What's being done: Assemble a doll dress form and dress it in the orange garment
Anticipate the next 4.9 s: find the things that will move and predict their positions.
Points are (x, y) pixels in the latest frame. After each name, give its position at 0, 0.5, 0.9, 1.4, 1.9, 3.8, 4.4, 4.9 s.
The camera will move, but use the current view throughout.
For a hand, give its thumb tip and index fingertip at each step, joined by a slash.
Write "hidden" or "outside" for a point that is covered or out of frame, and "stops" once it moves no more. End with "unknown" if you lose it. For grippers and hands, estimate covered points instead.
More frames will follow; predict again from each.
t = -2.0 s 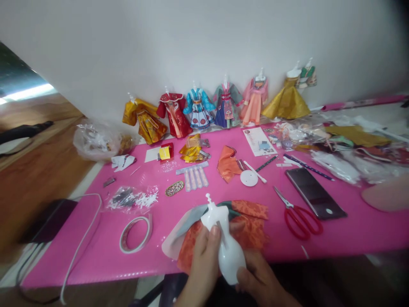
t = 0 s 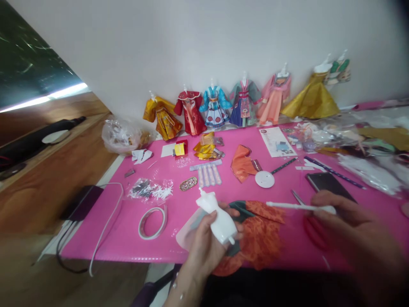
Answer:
white dress form torso: (217, 217) (216, 215) (214, 217) (212, 225) (217, 221) hidden (237, 218) (218, 223)
white plastic stand rod: (300, 207) (261, 244) (255, 243) (252, 244) (248, 252) (249, 257) (246, 257) (233, 258)
left hand: (219, 210)/(227, 207) (218, 209)/(220, 195) (217, 214)/(218, 199) (227, 227)/(226, 215) (233, 236)/(235, 224) unknown
right hand: (311, 208)/(313, 205) (254, 247)/(246, 244) (253, 246)/(244, 239) (251, 247)/(245, 253) (240, 247)/(247, 264) (249, 244)/(238, 260) (247, 246)/(238, 262) (235, 251)/(225, 263)

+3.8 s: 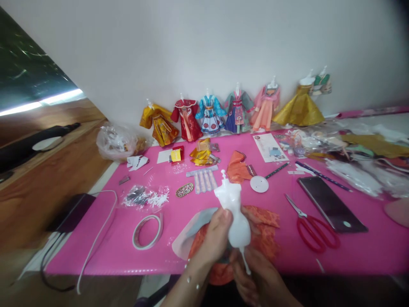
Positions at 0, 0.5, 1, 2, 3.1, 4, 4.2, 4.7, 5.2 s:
white dress form torso: hidden (232, 223) (215, 228) (217, 197) (205, 198) (184, 180) (184, 180) (188, 181) (208, 200)
white plastic stand rod: (245, 262) (242, 263) (229, 264) (238, 255) (234, 253) (227, 226) (227, 226) (228, 230) (219, 261)
white round stand base: (259, 184) (259, 184) (259, 184) (259, 184) (259, 185) (261, 255) (263, 255) (272, 218) (272, 195)
right hand: (245, 249)/(235, 266) (243, 251)/(235, 268) (231, 257)/(222, 271) (235, 261)/(231, 266) (264, 182)/(264, 185) (270, 258)/(272, 262) (272, 252)/(273, 255) (279, 212)/(274, 210) (273, 187)/(268, 185)

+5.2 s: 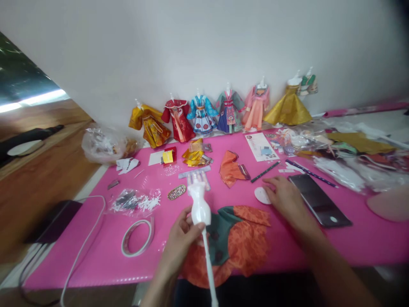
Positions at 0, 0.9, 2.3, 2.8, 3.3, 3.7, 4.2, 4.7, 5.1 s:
white dress form torso: (199, 203) (190, 213) (202, 208) (222, 228) (237, 228) (272, 224) (249, 220) (231, 217) (231, 220)
white plastic stand rod: (209, 266) (196, 268) (217, 261) (230, 279) (245, 280) (277, 274) (265, 269) (245, 267) (242, 270)
orange doll top: (232, 169) (232, 169) (235, 197) (242, 205) (220, 204) (233, 207) (227, 203) (217, 206) (220, 209)
orange and green doll skirt: (224, 240) (208, 257) stops
left hand: (208, 222)/(202, 208) (195, 229)/(190, 218) (208, 232)/(208, 214) (225, 260)/(223, 230) (248, 264)/(239, 233) (233, 219)/(225, 207) (217, 197)/(216, 202) (212, 202)/(213, 207) (221, 214)/(221, 218)
right hand: (264, 187)/(260, 184) (213, 229)/(210, 231) (236, 178)/(235, 186) (241, 190)/(242, 197) (253, 226)/(250, 225) (267, 225)/(266, 235) (248, 218)/(249, 229) (228, 220)/(231, 227) (228, 228)/(236, 235)

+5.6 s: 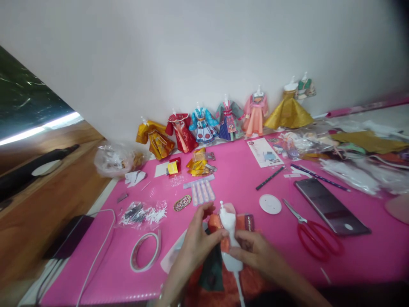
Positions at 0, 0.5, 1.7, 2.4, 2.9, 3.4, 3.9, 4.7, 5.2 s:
white dress form torso: (231, 237) (232, 241) (223, 244) (215, 226) (214, 236) (229, 260) (228, 241) (230, 193) (231, 200)
white plastic stand rod: (240, 289) (236, 291) (220, 292) (231, 284) hidden hidden hidden hidden hidden
orange doll top: (221, 226) (222, 237) (214, 244) (208, 234) (209, 244) (211, 265) (213, 248) (226, 201) (224, 208)
left hand: (225, 230)/(214, 207) (228, 242)/(226, 226) (219, 261)/(215, 230) (214, 241)/(201, 216) (218, 258)/(201, 228) (230, 299)/(216, 248) (234, 271)/(220, 238) (241, 210)/(222, 192) (240, 214)/(223, 198)
right hand: (227, 250)/(235, 254) (230, 263)/(234, 264) (242, 230)/(245, 239) (235, 259)/(230, 268) (246, 295)/(235, 290) (246, 245)/(232, 224) (247, 231)/(249, 243) (248, 205)/(242, 208) (245, 199)/(238, 196)

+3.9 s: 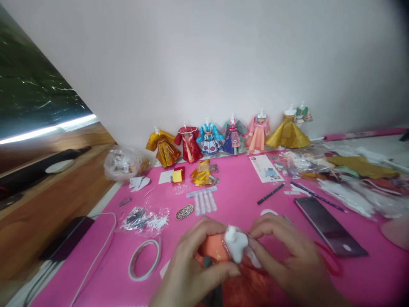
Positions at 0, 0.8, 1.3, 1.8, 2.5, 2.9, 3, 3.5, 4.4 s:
white dress form torso: (236, 244) (237, 202) (237, 209) (235, 211) (235, 215) (235, 204) (235, 203) (235, 199) (231, 199)
white plastic stand rod: hidden hidden hidden (244, 233) (239, 231) (236, 229) stops
orange doll top: (224, 248) (234, 209) (232, 214) (233, 219) (235, 221) (236, 212) (236, 212) (236, 208) (235, 205)
left hand: (242, 272)/(230, 240) (247, 218)/(229, 201) (246, 222)/(231, 207) (238, 219)/(232, 207) (238, 223)/(233, 206) (236, 213)/(232, 197) (237, 211)/(232, 194) (229, 216)/(227, 221) (226, 221)/(232, 227)
right hand: (253, 237)/(255, 247) (253, 214)/(248, 216) (251, 208)/(245, 204) (245, 207)/(235, 198) (244, 214)/(234, 199) (242, 209)/(236, 193) (242, 208)/(236, 191) (241, 208)/(236, 189) (240, 207)/(234, 184)

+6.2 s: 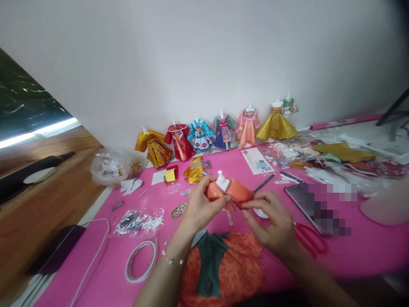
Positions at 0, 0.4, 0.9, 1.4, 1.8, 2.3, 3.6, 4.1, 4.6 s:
white dress form torso: (223, 185) (225, 185) (225, 185) (226, 186) (224, 185) (226, 186) (224, 193) stops
orange doll top: (228, 194) (230, 193) (230, 194) (230, 195) (230, 194) (231, 194) (228, 200) stops
left hand: (229, 194)/(220, 182) (230, 196)/(222, 181) (232, 196)/(221, 182) (232, 198)/(221, 184) (233, 198)/(221, 182) (234, 199)/(221, 183) (236, 208)/(224, 190) (235, 209)/(223, 194) (236, 210)/(222, 195)
right hand: (247, 209)/(245, 206) (226, 216)/(229, 215) (231, 211)/(235, 225) (229, 211)/(235, 228) (229, 213)/(232, 213) (227, 210)/(227, 220) (234, 187)/(228, 188) (229, 199)/(227, 190) (228, 200)/(223, 190)

